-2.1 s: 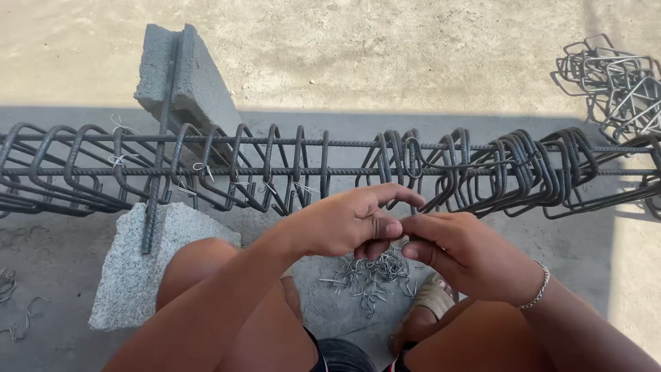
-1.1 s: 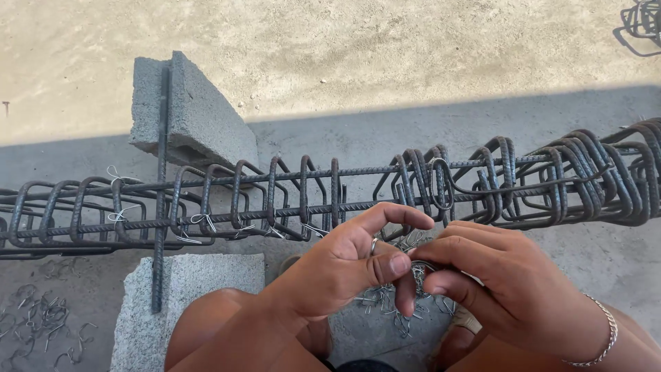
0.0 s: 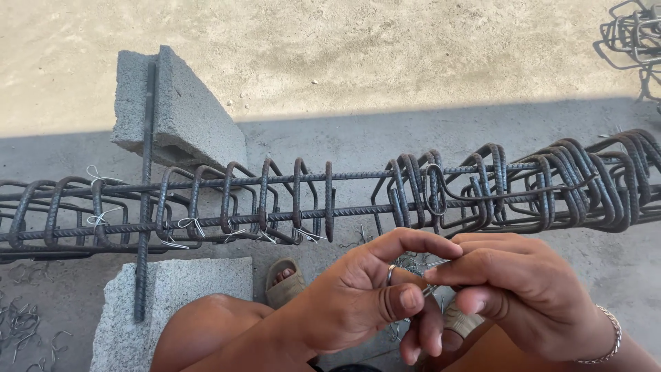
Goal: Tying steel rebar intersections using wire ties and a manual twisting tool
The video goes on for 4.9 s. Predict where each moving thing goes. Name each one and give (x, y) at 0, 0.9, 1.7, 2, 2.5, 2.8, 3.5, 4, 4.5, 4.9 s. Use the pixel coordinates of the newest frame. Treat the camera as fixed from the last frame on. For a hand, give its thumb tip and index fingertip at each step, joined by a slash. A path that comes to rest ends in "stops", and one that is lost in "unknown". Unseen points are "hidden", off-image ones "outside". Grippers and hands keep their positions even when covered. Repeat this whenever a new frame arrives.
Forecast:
bent steel tie wire: (429, 290) (412, 255) (427, 286) (429, 287) (435, 277) (446, 275) (432, 283) (428, 292) (442, 339) (445, 317)
left hand: (412, 287)/(454, 253) (405, 259)/(426, 229) (431, 324)/(442, 312) (433, 311)/(446, 313) (436, 301)/(440, 321) (431, 295)/(442, 320) (436, 312)/(441, 321) (446, 342)/(440, 343) outside outside
right hand: (457, 309)/(435, 286) (445, 299)/(419, 248) (441, 282)/(436, 268) (436, 289)/(431, 271) (450, 278)/(440, 267) (443, 291)/(445, 287) (437, 288)/(437, 284) (425, 308)/(455, 315) (451, 339)/(480, 342) (465, 370)/outside

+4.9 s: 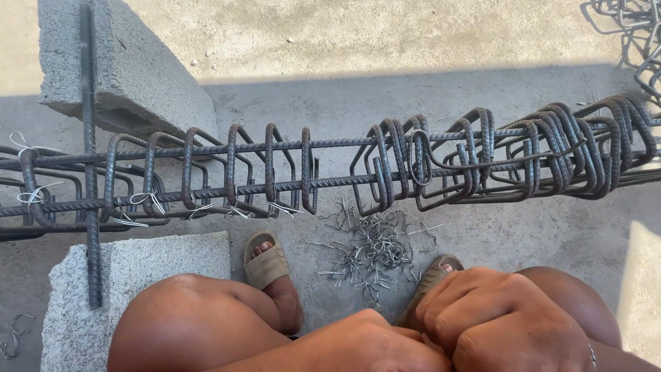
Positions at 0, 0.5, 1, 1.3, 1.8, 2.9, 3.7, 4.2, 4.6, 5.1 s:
bent steel tie wire: (438, 310) (444, 279) (448, 253) (448, 254) (427, 266) (413, 219) (408, 251) (451, 255) (433, 246) (422, 237)
left hand: outside (421, 319)/(407, 337) (405, 286)/(418, 305) (408, 284)/(425, 298) (418, 308)/(422, 317) (409, 242)/(423, 259) (399, 262)/(385, 293) (429, 272)/(425, 289) (418, 264)/(422, 295) (403, 235)/(407, 272)
right hand: outside (509, 255)/(460, 314) (468, 263)/(457, 256) (517, 273)/(461, 251) (445, 270)/(422, 246) (401, 218)/(389, 210) (430, 274)/(437, 265) (506, 239)/(465, 253) (444, 237)/(439, 252) (434, 245)/(443, 254)

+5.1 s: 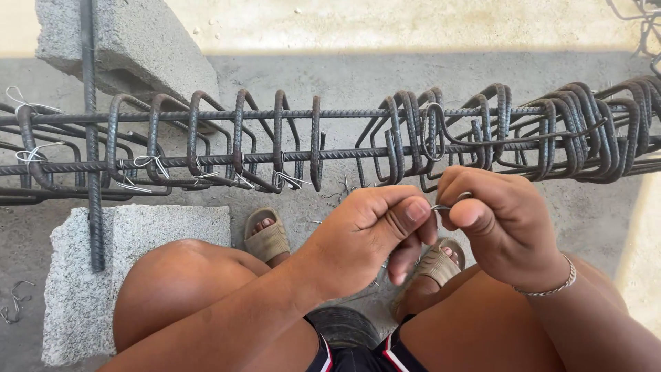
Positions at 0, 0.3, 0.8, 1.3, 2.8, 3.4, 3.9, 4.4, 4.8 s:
bent steel tie wire: (440, 207) (451, 232) (429, 249) (456, 195) (468, 212) (481, 227) (466, 214) (484, 246) (496, 275)
left hand: (422, 202)/(423, 243) (437, 230)/(422, 261) (419, 253)/(408, 276) (446, 238)/(446, 247) (456, 256)/(452, 237) (470, 275)/(461, 258) (458, 248)/(456, 244) (470, 288)/(458, 283) (478, 323)/(470, 305)
right hand: (454, 213)/(459, 227) (436, 243)/(470, 239) (436, 250)/(463, 249) (483, 183)/(502, 183) (482, 210)/(475, 212) (511, 195)/(482, 232) (486, 216)/(467, 214) (528, 236)/(495, 253) (553, 243)/(514, 279)

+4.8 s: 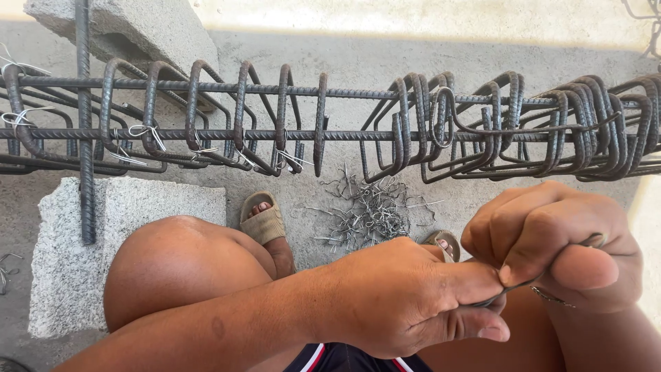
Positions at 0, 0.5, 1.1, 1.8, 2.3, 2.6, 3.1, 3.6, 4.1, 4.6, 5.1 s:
bent steel tie wire: (511, 286) (491, 236) (486, 208) (467, 215) (475, 173) (454, 154) (453, 190) (458, 212) (479, 236) (495, 245) (490, 232)
left hand: (489, 336)/(479, 315) (477, 273)/(449, 264) (460, 231)/(445, 234) (455, 227)/(438, 231) (443, 196)/(430, 215) (425, 177)/(428, 172) (435, 208)/(428, 205) (438, 219)/(428, 247) (460, 242)/(456, 280) (477, 252)/(474, 293) (464, 236)/(485, 282)
right hand: (587, 258)/(529, 290) (543, 214)/(490, 228) (473, 224)/(477, 210) (471, 229)/(480, 217) (483, 180)/(543, 134) (550, 166)/(530, 148) (463, 184)/(461, 167) (452, 189)/(468, 197) (458, 191)/(486, 198) (471, 206)/(489, 206) (474, 183)/(502, 200)

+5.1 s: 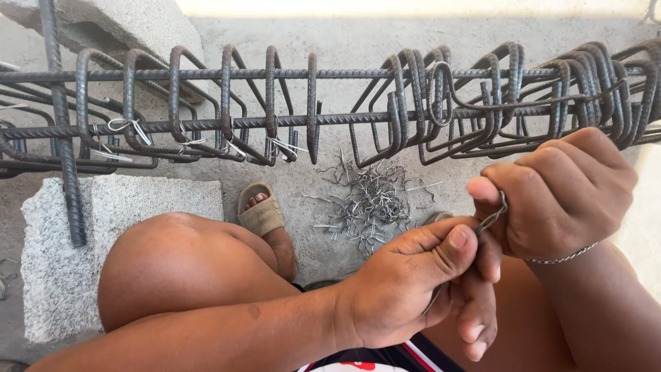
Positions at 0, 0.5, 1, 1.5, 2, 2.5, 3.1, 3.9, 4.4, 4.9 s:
bent steel tie wire: (489, 221) (484, 195) (459, 235) (474, 245) (452, 248) (435, 222) (432, 218) (427, 160) (455, 151) (462, 154)
left hand: (461, 226)/(485, 274) (446, 202)/(452, 205) (418, 218)/(412, 220) (450, 246)/(438, 243) (409, 238)/(407, 239) (419, 218)/(402, 219) (413, 222)/(393, 213) (369, 159)/(365, 155) (428, 209)/(418, 210) (417, 201)/(410, 201)
right hand: (470, 171)/(500, 187) (512, 199)/(509, 174) (519, 270)/(466, 290) (532, 280)/(482, 301) (467, 275)/(441, 283) (428, 246)/(447, 252) (466, 223)/(439, 252) (492, 164)/(461, 171) (447, 176)/(447, 178) (453, 177)/(452, 182)

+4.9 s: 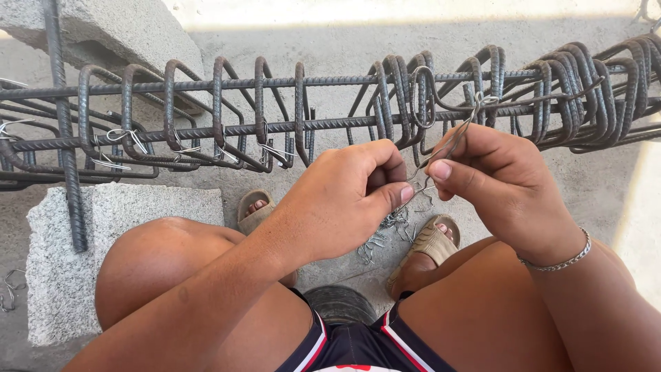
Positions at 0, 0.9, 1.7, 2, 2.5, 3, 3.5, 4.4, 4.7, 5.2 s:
bent steel tie wire: (444, 148) (440, 136) (442, 137) (463, 143) (468, 155) (478, 145) (471, 154) (454, 150) (450, 153) (431, 156)
left hand: (402, 195)/(395, 195) (407, 191)/(410, 167) (415, 198)/(418, 176) (417, 202)/(427, 174) (421, 216)/(441, 187) (424, 204)/(440, 176) (414, 207)/(420, 198) (368, 169)/(368, 165) (412, 200)/(413, 172) (429, 176)/(425, 174)
right hand: (438, 171)/(437, 175) (437, 159)/(440, 164) (445, 153)/(448, 139) (466, 164)/(446, 101) (466, 169)/(468, 153) (474, 160)/(480, 141) (465, 167)/(455, 115) (449, 185)/(445, 180) (440, 188)/(431, 183) (434, 168)/(434, 162)

